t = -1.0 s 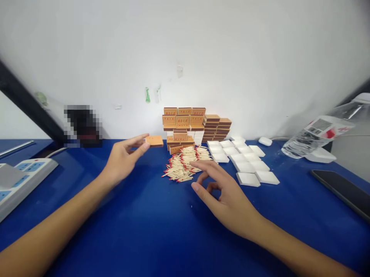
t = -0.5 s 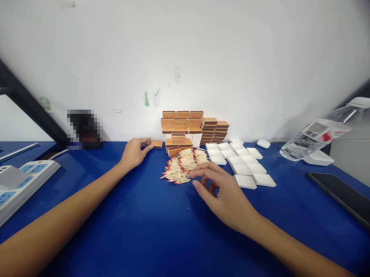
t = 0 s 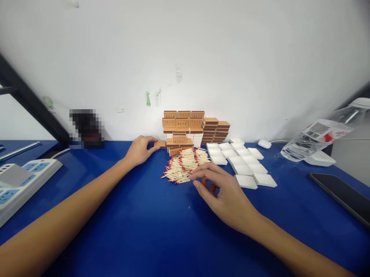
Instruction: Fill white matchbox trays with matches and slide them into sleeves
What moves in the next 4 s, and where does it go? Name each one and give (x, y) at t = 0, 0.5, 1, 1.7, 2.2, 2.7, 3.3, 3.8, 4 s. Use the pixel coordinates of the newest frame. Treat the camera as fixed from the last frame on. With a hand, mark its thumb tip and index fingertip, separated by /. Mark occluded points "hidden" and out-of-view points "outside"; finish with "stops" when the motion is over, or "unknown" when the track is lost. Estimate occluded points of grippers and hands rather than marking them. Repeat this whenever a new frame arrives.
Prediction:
white matchbox tray: (219, 160) (219, 160) (219, 160) (219, 160) (219, 160) (194, 193) (187, 201) stops
left hand: (159, 147)/(159, 142) (159, 143)/(161, 137) (159, 142)/(162, 138) (157, 141)/(157, 136) (158, 167)/(159, 166) (182, 200)/(180, 182) (179, 209)/(177, 195) (181, 208)/(181, 189) (181, 207)/(185, 186)
right hand: (198, 182)/(191, 182) (197, 181)/(192, 182) (198, 181)/(191, 183) (201, 173)/(196, 174) (227, 160)/(225, 161) (206, 198)/(203, 203) (198, 161)/(197, 160) (191, 163)/(192, 162) (190, 163)/(194, 163)

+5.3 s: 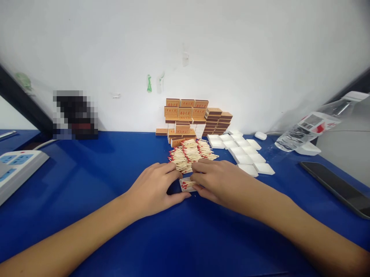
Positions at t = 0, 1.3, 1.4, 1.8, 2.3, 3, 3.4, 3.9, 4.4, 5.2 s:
right hand: (197, 184)/(199, 188) (200, 182)/(204, 186) (199, 182)/(202, 186) (197, 182)/(195, 186) (197, 184)/(197, 188) (199, 183)/(196, 188) (197, 187)/(197, 192) (205, 163)/(201, 160) (195, 153)/(194, 150) (196, 153)/(200, 155)

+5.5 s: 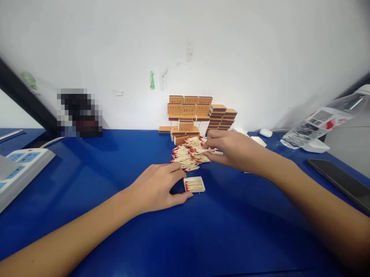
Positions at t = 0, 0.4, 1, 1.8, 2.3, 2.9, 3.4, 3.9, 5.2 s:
bunch of red-tipped matches: (207, 151) (195, 181) (195, 183) stops
right hand: (205, 153)/(209, 154) (200, 183)/(201, 184) (203, 180)/(201, 183) (205, 179)/(206, 183) (205, 182)/(205, 186) (200, 182)/(200, 186) (204, 186)/(202, 187) (199, 181)/(197, 184) (213, 163)/(211, 169)

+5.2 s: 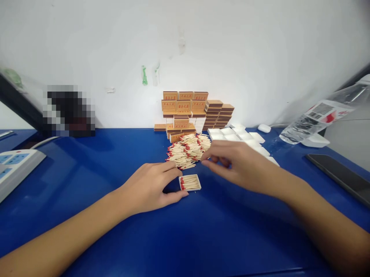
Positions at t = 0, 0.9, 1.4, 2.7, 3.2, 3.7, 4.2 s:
small bunch of red-tipped matches: hidden (198, 153) (211, 151) (192, 182) (191, 184) stops
right hand: (207, 161)/(206, 167) (200, 156)/(201, 157) (215, 152)/(214, 154) (205, 185)/(204, 177) (201, 183)/(202, 186) (199, 181)/(203, 185) (195, 183)/(199, 186)

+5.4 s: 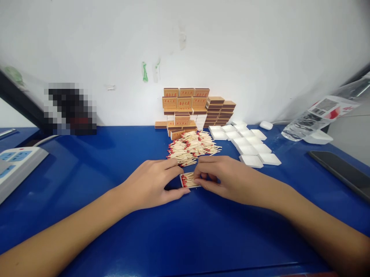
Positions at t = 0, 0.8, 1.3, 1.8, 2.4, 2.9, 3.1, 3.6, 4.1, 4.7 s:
red-tipped match: hidden hidden hidden hidden hidden hidden (211, 154) (211, 154) (212, 158) (192, 176)
right hand: (198, 180)/(200, 185) (198, 174)/(202, 178) (199, 178)/(199, 182) (194, 179)/(196, 182) (205, 161)/(204, 164) (217, 154)/(217, 157) (217, 153)/(215, 156) (215, 153)/(215, 155) (213, 156)/(218, 161) (201, 172)/(201, 174)

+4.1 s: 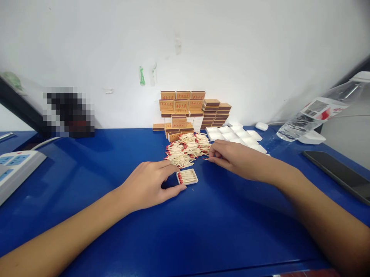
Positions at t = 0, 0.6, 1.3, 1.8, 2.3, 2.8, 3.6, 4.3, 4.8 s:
white matchbox tray: (187, 177) (189, 180) (189, 180) (193, 181) (191, 179) stops
red-tipped match: (209, 159) (189, 178) (189, 179) hidden hidden hidden hidden hidden hidden
red-tipped match: hidden hidden hidden hidden (205, 151) (205, 151) (187, 178) hidden hidden
right hand: (210, 158)/(215, 162) (198, 174)/(198, 176) (196, 175)/(197, 178) (206, 153)/(203, 156) (209, 151)/(209, 152) (210, 150)/(209, 152) (194, 180)/(197, 184) (197, 155)/(195, 152) (195, 156)/(197, 158)

